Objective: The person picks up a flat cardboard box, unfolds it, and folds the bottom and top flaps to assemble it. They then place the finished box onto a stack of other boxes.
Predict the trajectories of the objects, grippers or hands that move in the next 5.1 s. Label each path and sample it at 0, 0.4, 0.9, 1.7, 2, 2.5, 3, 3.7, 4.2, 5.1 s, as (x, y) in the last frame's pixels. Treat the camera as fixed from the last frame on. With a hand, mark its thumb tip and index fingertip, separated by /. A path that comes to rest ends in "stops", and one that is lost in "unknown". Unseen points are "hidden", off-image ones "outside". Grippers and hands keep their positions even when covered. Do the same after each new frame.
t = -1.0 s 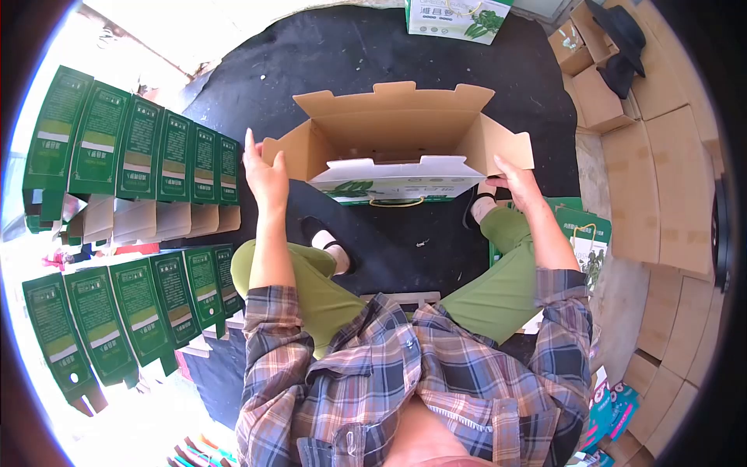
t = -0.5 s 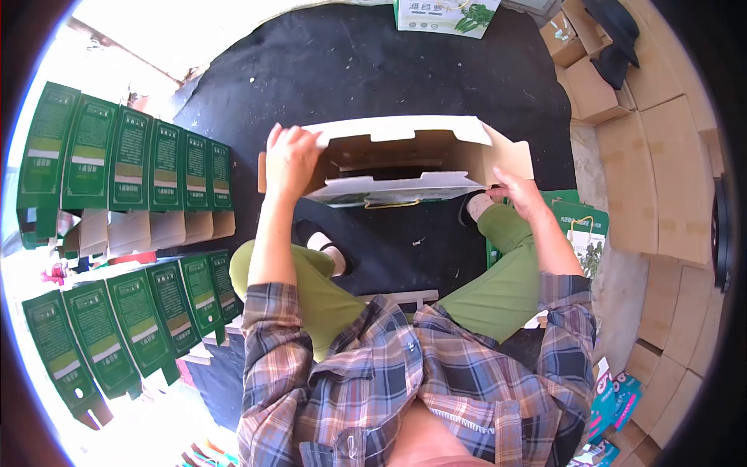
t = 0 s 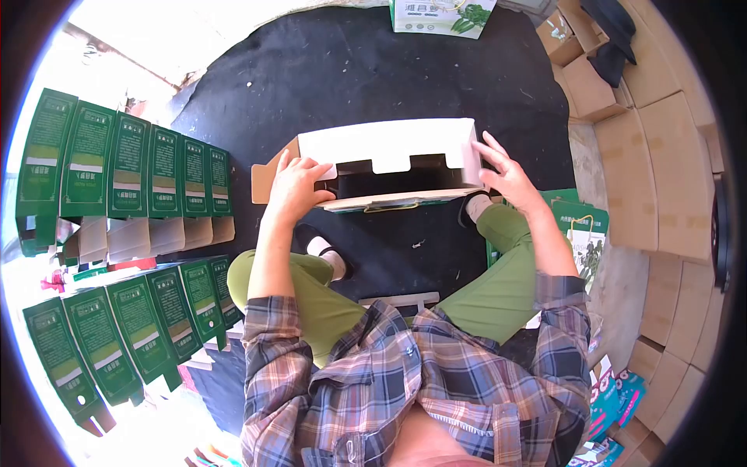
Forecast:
green and white cardboard gift box: (388, 166) (383, 166) (388, 165) (388, 166) (389, 173) (390, 189) (386, 167) (385, 181) stops
left hand: (328, 191)/(329, 162) (268, 159)/(248, 138) (339, 173)/(325, 145) (356, 194)/(353, 170) (322, 171)/(307, 148) (298, 179)/(300, 166) (301, 188)/(310, 187) (313, 182)/(307, 170) (330, 196)/(317, 173) (343, 217)/(345, 179)
right hand: (480, 169)/(475, 142) (465, 169)/(461, 142) (463, 162)/(459, 139) (452, 188)/(448, 166) (481, 146)/(486, 131) (479, 152)/(465, 168) (466, 178)/(463, 175) (468, 171)/(461, 162) (458, 160)/(452, 163) (452, 203)/(443, 170)

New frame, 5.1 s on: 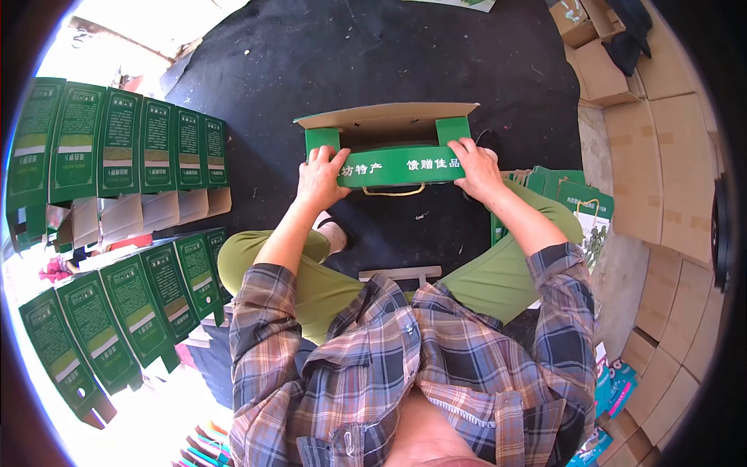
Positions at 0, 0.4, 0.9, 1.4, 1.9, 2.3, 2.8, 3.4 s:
green and white cardboard gift box: (389, 149) (387, 150) (378, 142) (250, 78) (227, 227) (266, 266) (259, 266) (240, 274)
left hand: (345, 186)/(348, 146) (352, 186)/(349, 141) (358, 178)/(351, 139) (261, 136)/(206, 113) (249, 278)/(241, 270) (275, 294)/(281, 286) (272, 291)/(281, 284) (275, 283)/(280, 281)
right hand: (460, 175)/(452, 140) (459, 179)/(448, 139) (462, 156)/(460, 109) (469, 139)/(466, 110) (453, 145)/(446, 119) (460, 142)/(454, 117) (533, 133)/(532, 113) (527, 251)/(527, 248)

